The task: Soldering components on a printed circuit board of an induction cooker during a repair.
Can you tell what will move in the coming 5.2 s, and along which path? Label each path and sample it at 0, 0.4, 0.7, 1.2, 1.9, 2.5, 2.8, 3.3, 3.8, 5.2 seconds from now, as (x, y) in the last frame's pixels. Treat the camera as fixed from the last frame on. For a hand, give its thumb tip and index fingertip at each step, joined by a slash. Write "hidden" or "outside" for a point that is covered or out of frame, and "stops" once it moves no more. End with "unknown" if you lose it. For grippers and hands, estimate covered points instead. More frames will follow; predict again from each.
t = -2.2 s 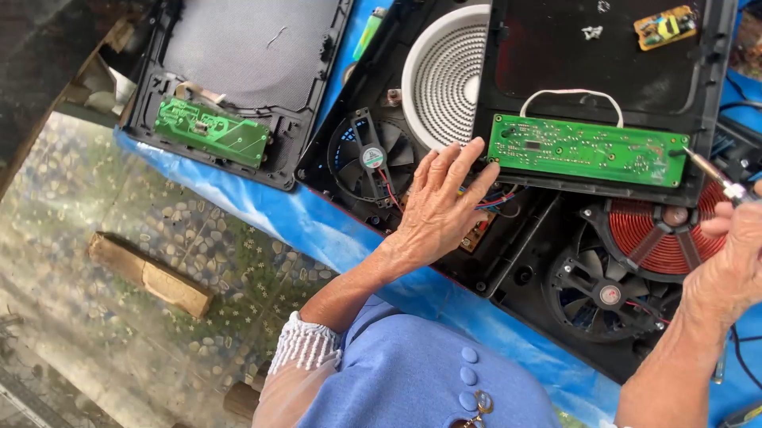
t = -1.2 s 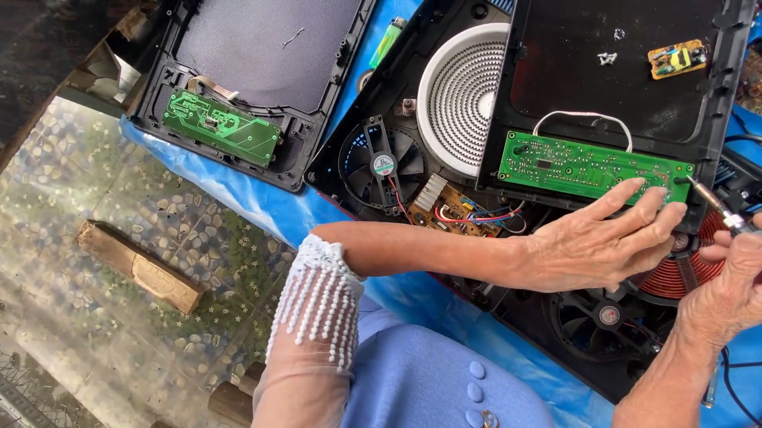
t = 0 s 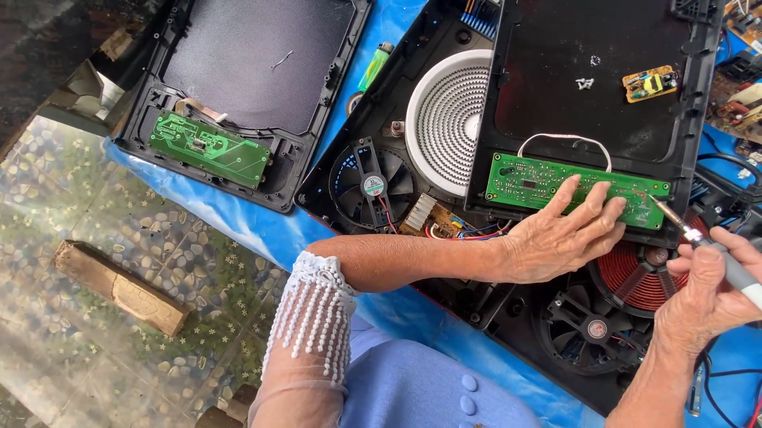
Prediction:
white and grey soldering iron: (733, 271) (747, 284) (748, 286) (755, 290) outside outside outside (759, 288) (753, 287) (753, 285)
left hand: (595, 243)/(622, 224) (593, 246)/(622, 224) (594, 247)/(623, 222) (592, 247)/(624, 223) (593, 245)/(628, 224) (580, 258)/(629, 226) (586, 248)/(629, 226) (567, 261)/(621, 226) (570, 261)/(624, 227) (588, 249)/(630, 225)
right hand: (706, 242)/(720, 230) (702, 243)/(715, 232) (701, 244)/(716, 233) (709, 244)/(727, 244) (716, 246)/(730, 244) (715, 246)/(724, 244) (713, 246)/(724, 244) (706, 240)/(713, 239) stops

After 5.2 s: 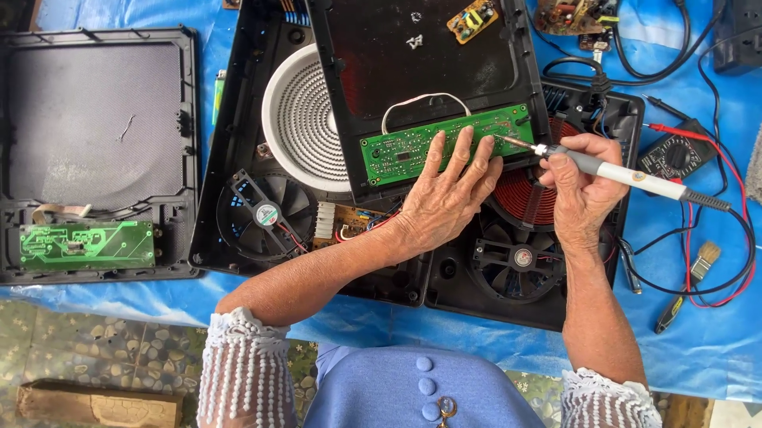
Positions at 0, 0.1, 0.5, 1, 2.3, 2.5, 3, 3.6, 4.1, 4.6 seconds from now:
left hand: (481, 193)/(501, 158) (480, 190)/(500, 158) (479, 192)/(500, 158) (480, 194)/(502, 158) (472, 208)/(498, 161) stops

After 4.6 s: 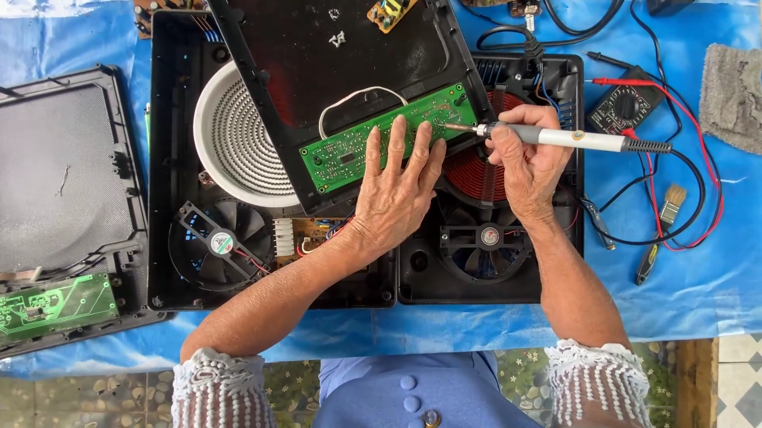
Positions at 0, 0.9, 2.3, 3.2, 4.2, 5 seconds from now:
white and grey soldering iron: (551, 137) (539, 149) (514, 168) (496, 180) (510, 165) (515, 154)
left hand: (427, 193)/(442, 144) (426, 193)/(442, 142) (431, 186)/(430, 150) (430, 180)/(426, 151) (416, 175)/(392, 126) (414, 176)/(385, 128)
right hand: (498, 120)/(502, 118) (487, 132)/(496, 127) (447, 156)/(464, 136) (446, 155)/(454, 142) (454, 152)/(464, 138) (462, 142)/(471, 128)

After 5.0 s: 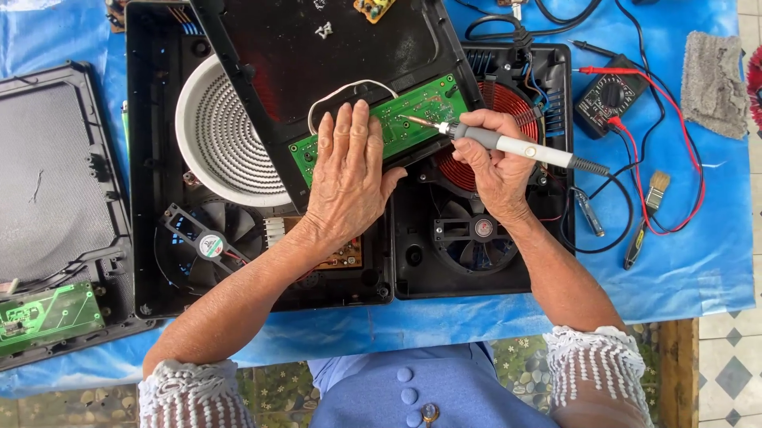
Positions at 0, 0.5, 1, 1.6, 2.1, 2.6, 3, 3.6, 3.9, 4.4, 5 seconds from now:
white and grey soldering iron: (508, 145) (498, 154) (513, 141) (492, 176) (490, 177) (489, 181) (489, 180) (485, 185) (519, 166) (551, 132) (530, 133)
right hand: (455, 134)/(463, 120) (446, 139)/(454, 121) (470, 129)/(470, 116) (448, 146)/(450, 145) (449, 149)/(449, 148) (448, 149)/(452, 151) (447, 150)/(452, 151) (445, 154)/(449, 154) (475, 136)/(480, 128) (505, 115)/(505, 108) (476, 121)/(483, 112)

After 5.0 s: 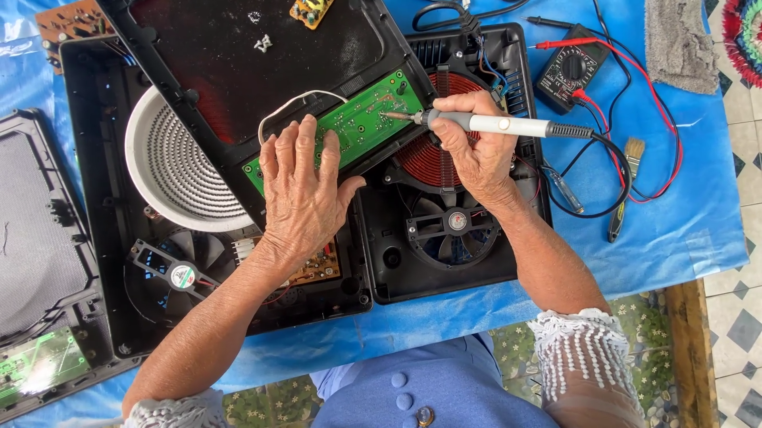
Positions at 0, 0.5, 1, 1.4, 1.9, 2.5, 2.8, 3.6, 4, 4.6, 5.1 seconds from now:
white and grey soldering iron: (482, 122) (484, 122) (467, 107) (475, 118) (474, 126) (471, 140) (483, 140) (481, 130) (473, 138) (447, 160) (450, 153)
left hand: (364, 175)/(331, 135) (365, 179)/(327, 142) (353, 161)/(328, 123) (362, 164)/(333, 123) (379, 163)/(318, 130) (379, 170)/(322, 129) (377, 170)/(317, 123) stops
right hand: (425, 117)/(433, 107) (452, 114)/(446, 102) (457, 108)/(453, 92) (453, 112)/(448, 99) (433, 118)/(435, 100) (431, 133)/(430, 117) (437, 134)/(439, 119) (436, 123)/(438, 112) (425, 136)/(430, 117) (396, 167)/(400, 144) (403, 158)/(404, 138)

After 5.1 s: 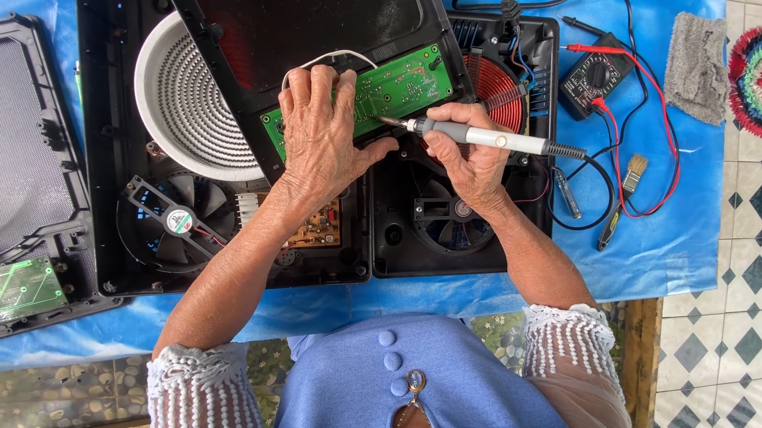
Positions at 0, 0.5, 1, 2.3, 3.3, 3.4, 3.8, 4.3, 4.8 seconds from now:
white and grey soldering iron: (479, 136) (471, 151) (470, 151) (490, 138) (487, 138) (488, 138) (487, 141) (536, 114) (522, 116)
right hand: (431, 132)/(434, 113) (425, 142)/(428, 122) (424, 143)/(428, 122) (445, 126)/(453, 110) (443, 128)/(447, 113) (444, 127)/(448, 113) (441, 128)/(447, 114) (497, 96)/(497, 89) (482, 98)/(485, 92)

